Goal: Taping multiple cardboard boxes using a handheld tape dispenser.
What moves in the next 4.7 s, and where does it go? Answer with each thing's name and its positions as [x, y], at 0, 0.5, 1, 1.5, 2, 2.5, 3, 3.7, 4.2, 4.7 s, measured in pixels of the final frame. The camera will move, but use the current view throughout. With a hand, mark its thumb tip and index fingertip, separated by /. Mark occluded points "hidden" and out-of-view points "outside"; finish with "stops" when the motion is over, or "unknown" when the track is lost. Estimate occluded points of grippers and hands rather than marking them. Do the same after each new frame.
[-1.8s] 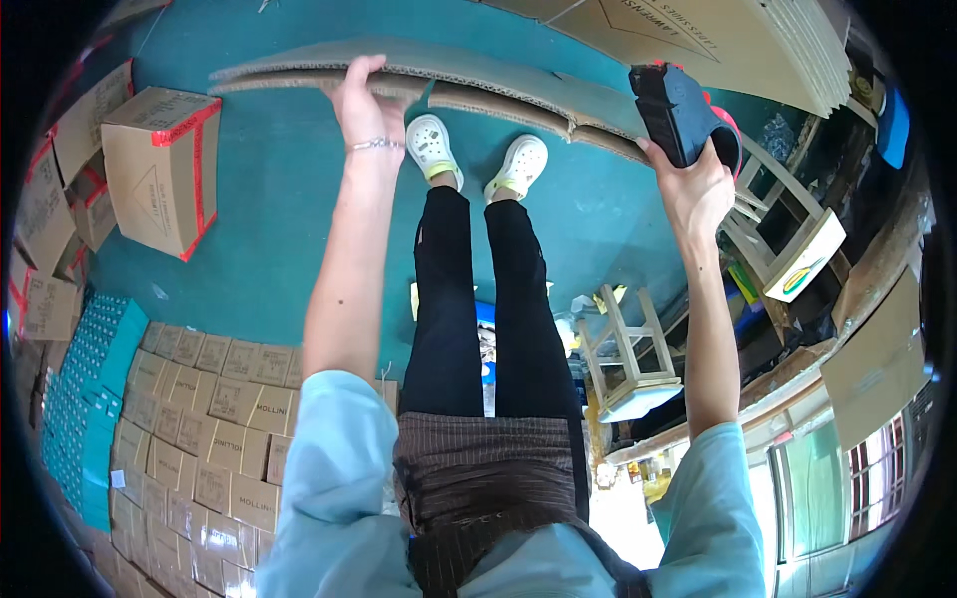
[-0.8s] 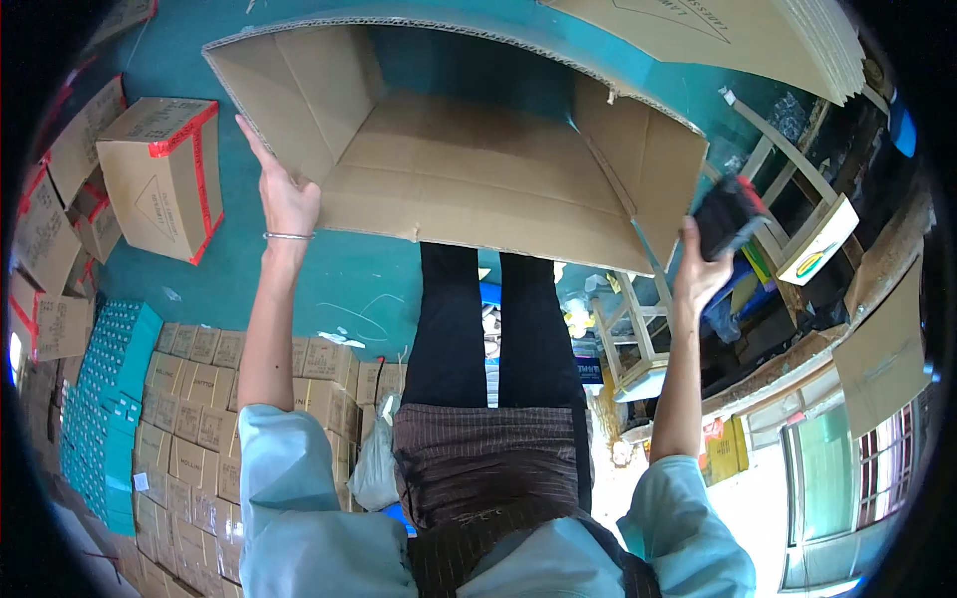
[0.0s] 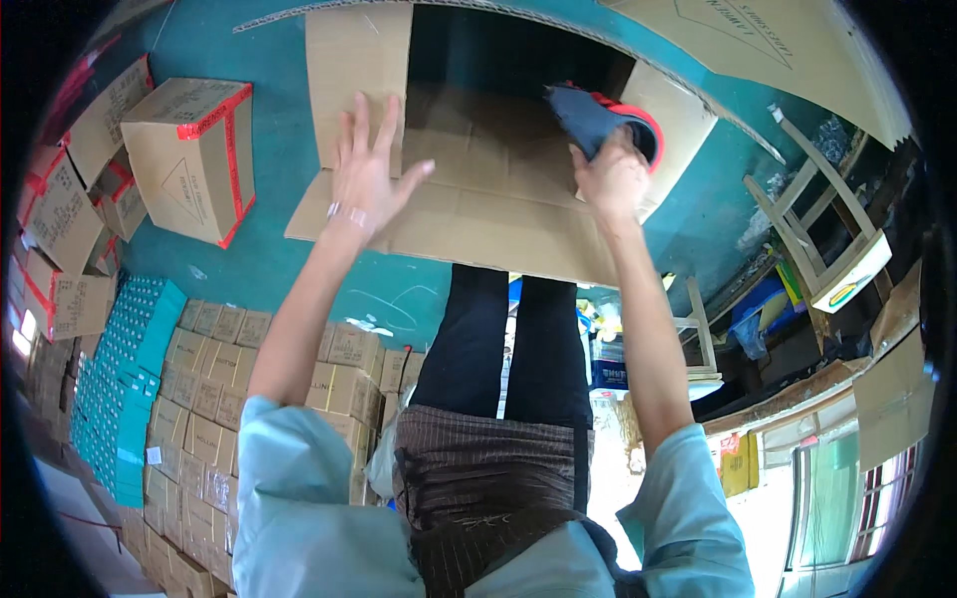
black tape dispenser with red tape: [603, 124] hidden [620, 150] [480, 129] [475, 144] [417, 99] [696, 178] [607, 290] [618, 280] outside
brown cardboard box: [493, 149] [480, 118] [460, 117] [426, 88] [426, 88] [493, 99] [522, 110] [619, 137] [573, 108] [438, 98]
left hand: [428, 176]/[400, 103] [485, 118]/[400, 43] [416, 108]/[387, 68] [415, 100]/[434, 88] [329, 119]/[330, 111] [330, 94]/[325, 89] [324, 92]/[302, 90] [708, 58]/[700, 46] [669, 192]/[654, 177] [276, 292]/[297, 263]
right hand: [580, 151]/[617, 134] [829, 124]/[834, 97] [610, 205]/[632, 157] [483, 173]/[506, 139] [480, 183]/[508, 153] [407, 145]/[469, 134] [676, 187]/[706, 205] [597, 304]/[597, 303] [607, 294]/[610, 292] outside

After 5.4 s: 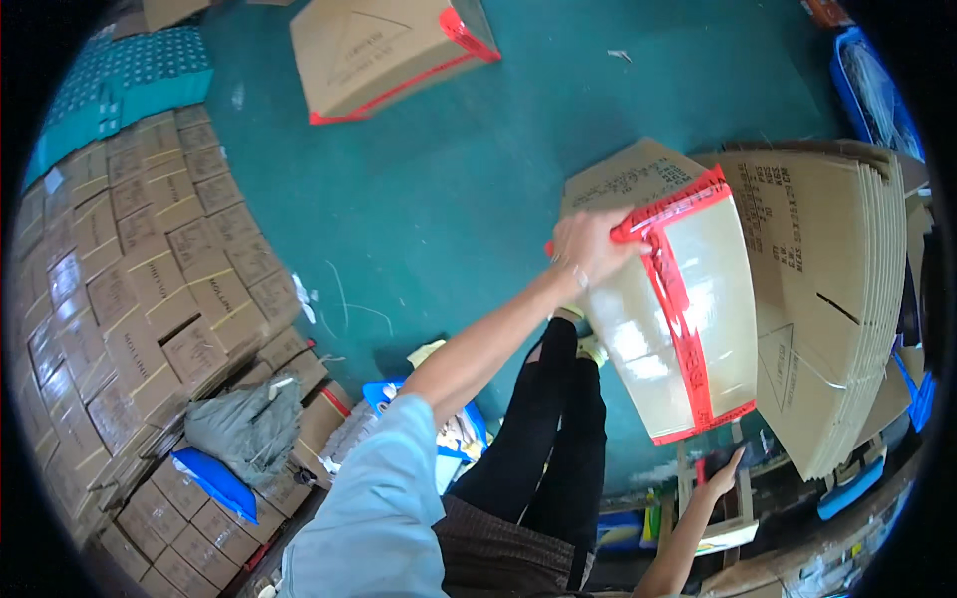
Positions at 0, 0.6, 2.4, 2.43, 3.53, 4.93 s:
black tape dispenser with red tape: [752, 451] [817, 415] [853, 452] [864, 442] [670, 331] [659, 479]
brown cardboard box: [665, 292] outside outside stops
brown cardboard box: hidden hidden [679, 298] [676, 297] [660, 303] [660, 303]
left hand: [640, 249]/[620, 209] [538, 112]/[470, 74] [657, 313]/[691, 231] [658, 310]/[677, 226] [659, 261]/[658, 256] [686, 452]/[680, 447]
right hand: [746, 442]/[729, 447] [790, 416]/[797, 418] [808, 440]/[818, 428] [820, 427]/[830, 416] [658, 359]/[670, 355] [647, 492]/[650, 492]

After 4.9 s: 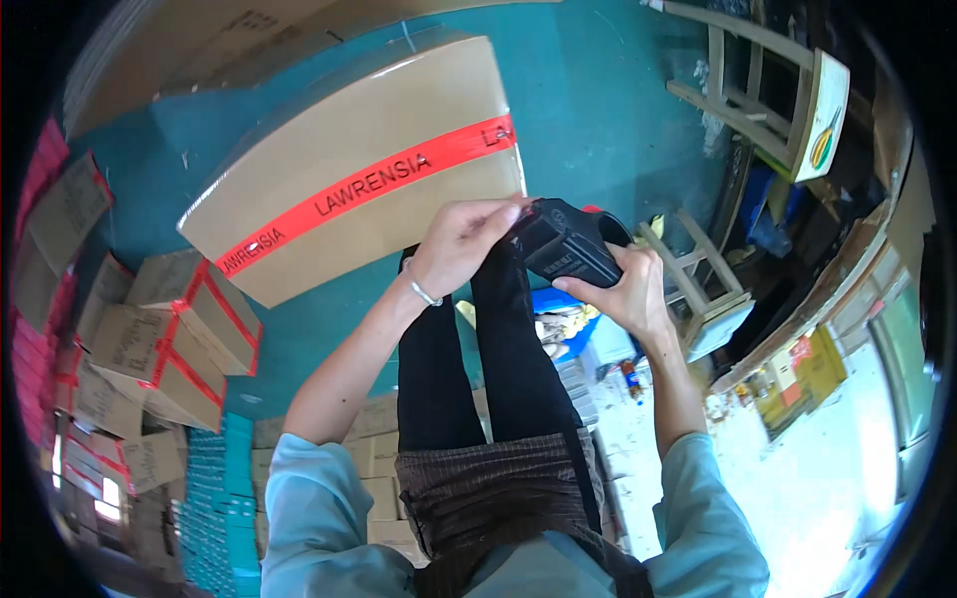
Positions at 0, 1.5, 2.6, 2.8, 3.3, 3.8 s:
black tape dispenser with red tape: [570, 242] [167, 224] [516, 147] [509, 115] outside [551, 80]
brown cardboard box: [366, 176] [302, 203] [163, 461] [137, 440] [154, 425] [154, 425]
brown cardboard box: hidden hidden hidden hidden outside [313, 162]
left hand: [507, 209]/[520, 198] [306, 299]/[313, 272] [232, 573]/[232, 578] [181, 459]/[185, 480] unknown
right hand: [562, 283]/[592, 258] [174, 231]/[156, 202] [504, 153]/[511, 151] [516, 124]/[504, 104] outside [565, 145]/[575, 99]

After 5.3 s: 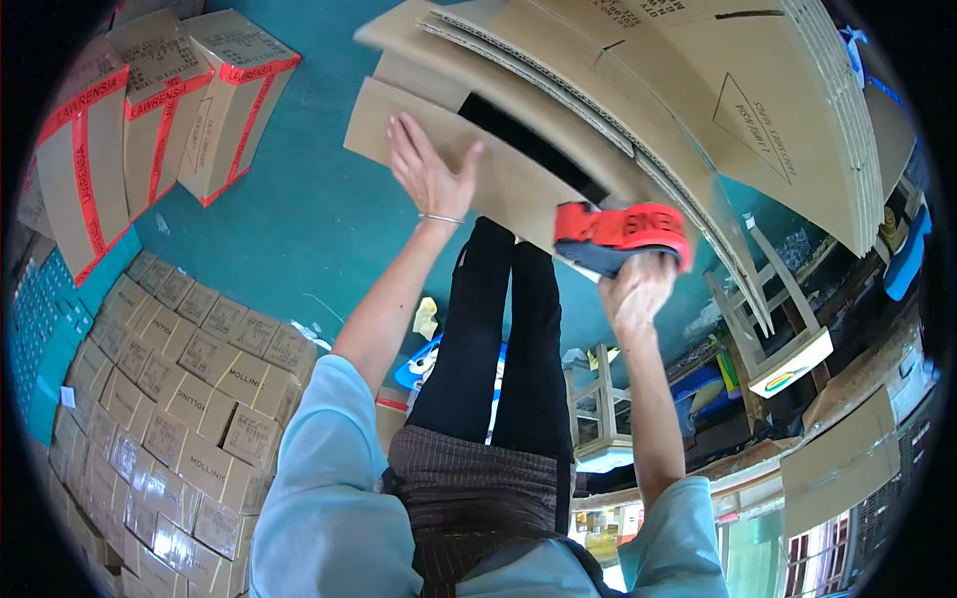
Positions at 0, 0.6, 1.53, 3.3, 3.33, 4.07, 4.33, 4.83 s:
black tape dispenser with red tape: [621, 239] [513, 163] [512, 146] [581, 334] [569, 337] [605, 329] [622, 66] outside
left hand: [487, 149]/[398, 117] [449, 110]/[454, 78] [382, 68]/[381, 73] [742, 226]/[735, 220] [737, 198]/[731, 189] [602, 297]/[585, 304] [242, 297]/[285, 254] [347, 146]/[359, 153]
right hand: [614, 276]/[624, 246] [509, 201]/[533, 191] [491, 166]/[546, 178] [573, 357]/[571, 353] [562, 353]/[554, 353] [595, 370]/[612, 339] [649, 128]/[681, 81] outside/[608, 14]

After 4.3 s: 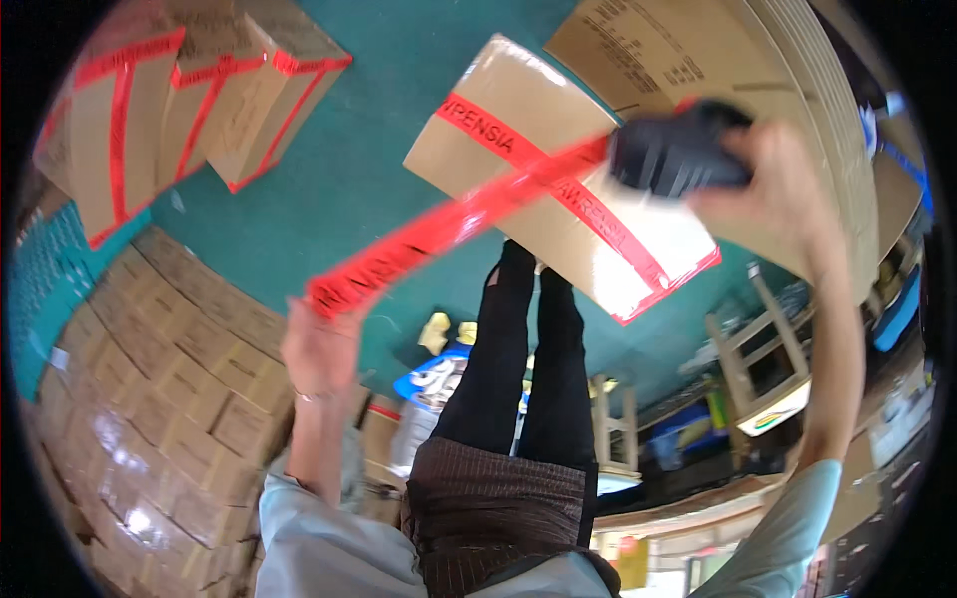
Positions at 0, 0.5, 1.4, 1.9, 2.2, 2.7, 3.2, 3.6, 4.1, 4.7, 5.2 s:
black tape dispenser with red tape: [680, 149] [639, 56] [659, 306] [804, 291] [806, 219] [775, 305] [778, 343] [743, 312] [690, 244] [697, 252] [625, 221]
brown cardboard box: hidden hidden hidden [745, 135] [762, 150] [698, 224] [687, 234] [648, 225] [609, 223] [619, 195] [637, 184]
left hand: [318, 303]/[363, 267] [395, 162]/[402, 170] unknown
right hand: [694, 205]/[722, 167] [628, 63]/[658, 79] [652, 301]/[646, 306] [775, 296]/[795, 292] [793, 237]/[814, 230] [752, 323]/[766, 321] [755, 346]/[757, 342] [719, 320]/[734, 327] [668, 257]/[693, 247] [701, 274]/[717, 254] [617, 270]/[632, 243]

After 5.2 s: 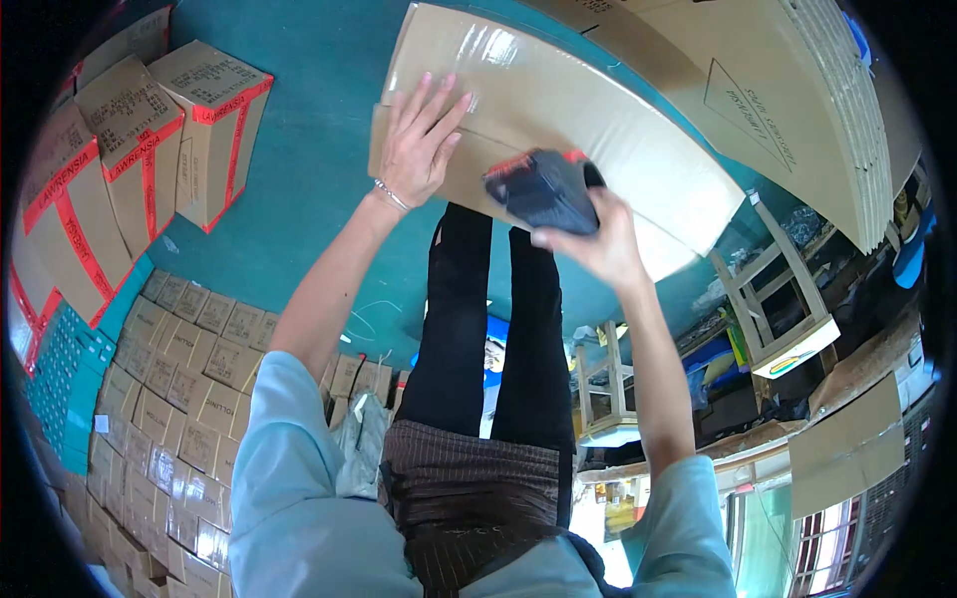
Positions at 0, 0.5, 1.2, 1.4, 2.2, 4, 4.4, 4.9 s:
black tape dispenser with red tape: [544, 191] [544, 190] [498, 148] [502, 151] [699, 263] [625, 343] [615, 47] outside
brown cardboard box: [553, 142] [531, 130] [535, 143] [547, 153] [568, 167] [535, 139] stops
left hand: [457, 134]/[468, 99] [501, 160]/[513, 152] [377, 84]/[370, 79] [408, 94]/[395, 83] [613, 232]/[645, 212] [648, 319]/[641, 306] [280, 267]/[279, 252] [364, 175]/[357, 184]
right hand: [541, 252]/[560, 214] [542, 233]/[556, 201] [487, 180]/[537, 181] [496, 186]/[546, 186] [693, 285]/[712, 290] [609, 367]/[619, 354] [641, 121]/[678, 63] [589, 14]/[636, 30]

